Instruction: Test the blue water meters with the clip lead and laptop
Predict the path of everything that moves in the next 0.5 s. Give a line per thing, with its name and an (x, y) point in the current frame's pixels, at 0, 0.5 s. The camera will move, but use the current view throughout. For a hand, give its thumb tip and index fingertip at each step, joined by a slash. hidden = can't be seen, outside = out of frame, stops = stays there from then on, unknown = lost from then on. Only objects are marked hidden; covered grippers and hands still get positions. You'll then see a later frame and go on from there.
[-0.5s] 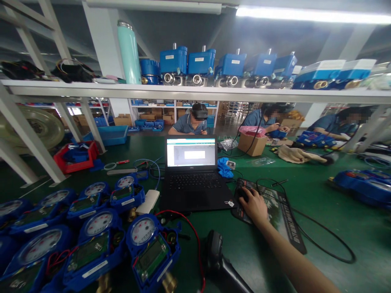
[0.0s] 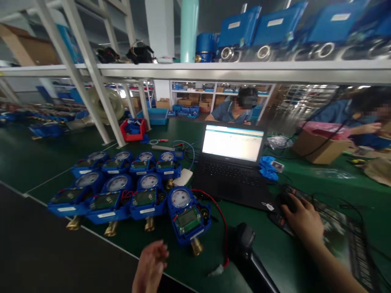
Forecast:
left hand: (158, 258)/(160, 246) (179, 221)/(164, 214)

